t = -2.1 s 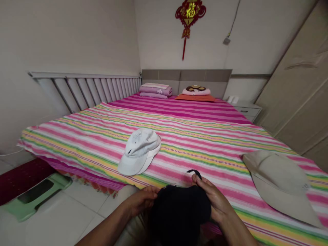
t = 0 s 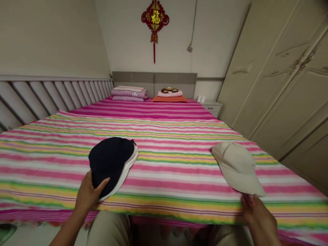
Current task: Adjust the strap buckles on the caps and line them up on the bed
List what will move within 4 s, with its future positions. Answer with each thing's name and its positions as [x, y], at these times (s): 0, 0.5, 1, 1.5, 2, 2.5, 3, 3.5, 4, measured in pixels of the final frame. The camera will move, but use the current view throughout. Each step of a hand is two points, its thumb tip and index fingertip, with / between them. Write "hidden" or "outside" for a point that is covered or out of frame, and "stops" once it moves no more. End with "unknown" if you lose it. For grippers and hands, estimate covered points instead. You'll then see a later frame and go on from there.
beige baseball cap: [238, 166] [209, 165] [182, 215] outside outside [177, 243] [162, 230] [145, 222] [95, 153]
left hand: [108, 177]/[99, 169] [161, 193]/[164, 187] [160, 179]/[165, 175] [175, 203]/[172, 200] [175, 205]/[175, 204] [164, 193]/[160, 197] [154, 184]/[153, 186] [130, 213]/[132, 216] [82, 136]/[83, 138]

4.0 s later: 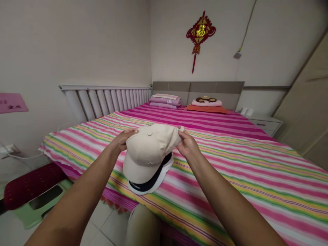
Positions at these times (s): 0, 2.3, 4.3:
beige baseball cap: [149, 150] [155, 164] [159, 167]
left hand: [141, 134]/[139, 135] [141, 159]/[147, 161] [182, 217]/[182, 243]

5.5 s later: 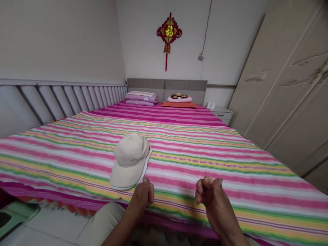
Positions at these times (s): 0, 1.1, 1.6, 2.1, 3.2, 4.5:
beige baseball cap: [130, 159] [128, 158] [128, 157] [145, 159] [192, 210] [194, 238]
left hand: [146, 176]/[151, 201] [122, 184]/[122, 186] [123, 179]/[120, 178] [143, 197]/[140, 187] [161, 187]/[166, 187] [176, 196]/[177, 195]
right hand: [217, 177]/[205, 192] [167, 230]/[171, 236] unknown

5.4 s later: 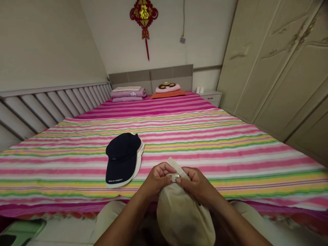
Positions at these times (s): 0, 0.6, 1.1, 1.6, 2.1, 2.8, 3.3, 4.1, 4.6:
beige baseball cap: [184, 215] [181, 216] [178, 216] [178, 217] [179, 217] [179, 218] [179, 218] [178, 221] [178, 223]
left hand: [174, 178]/[173, 172] [172, 178]/[172, 173] [164, 174]/[166, 170] [166, 176]/[166, 171] [168, 180]/[168, 174] [168, 180]/[168, 174] [169, 183]/[170, 175] [168, 183]/[171, 174] [171, 187]/[167, 176]
right hand: [176, 178]/[177, 181] [180, 168]/[179, 183] [185, 169]/[191, 179] [181, 176]/[187, 184] [178, 178]/[184, 188] [181, 180]/[185, 189] [178, 177]/[185, 188] [176, 176]/[180, 183] [177, 176]/[181, 184]

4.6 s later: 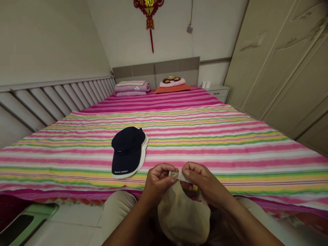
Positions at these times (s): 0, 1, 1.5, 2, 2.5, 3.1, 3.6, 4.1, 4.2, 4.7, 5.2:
left hand: [176, 180]/[173, 169] [177, 180]/[175, 173] [179, 182]/[178, 175] [181, 188]/[179, 178] [182, 188]/[180, 178] [182, 187]/[180, 179] [183, 189]/[180, 180] [180, 179]/[181, 179] [181, 180]/[181, 179] [181, 182]/[182, 177] [184, 184]/[184, 178]

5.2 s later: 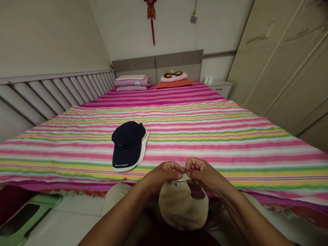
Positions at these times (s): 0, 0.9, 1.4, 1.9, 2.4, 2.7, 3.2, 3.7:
beige baseball cap: [183, 204] [184, 204] [184, 206] [184, 206] [183, 199] [184, 194] [186, 196] [185, 194]
left hand: [183, 177]/[183, 171] [181, 173]/[181, 171] [181, 178]/[180, 180] [180, 179]/[178, 180] [173, 169]/[171, 172] [171, 161]/[168, 165] [163, 165]/[169, 165] [159, 156]/[165, 155]
right hand: [188, 174]/[189, 170] [182, 173]/[190, 179] [183, 172]/[189, 178] [183, 174]/[190, 180] [187, 166]/[189, 177] [193, 160]/[192, 167] [197, 150]/[196, 158] [217, 176]/[196, 162]

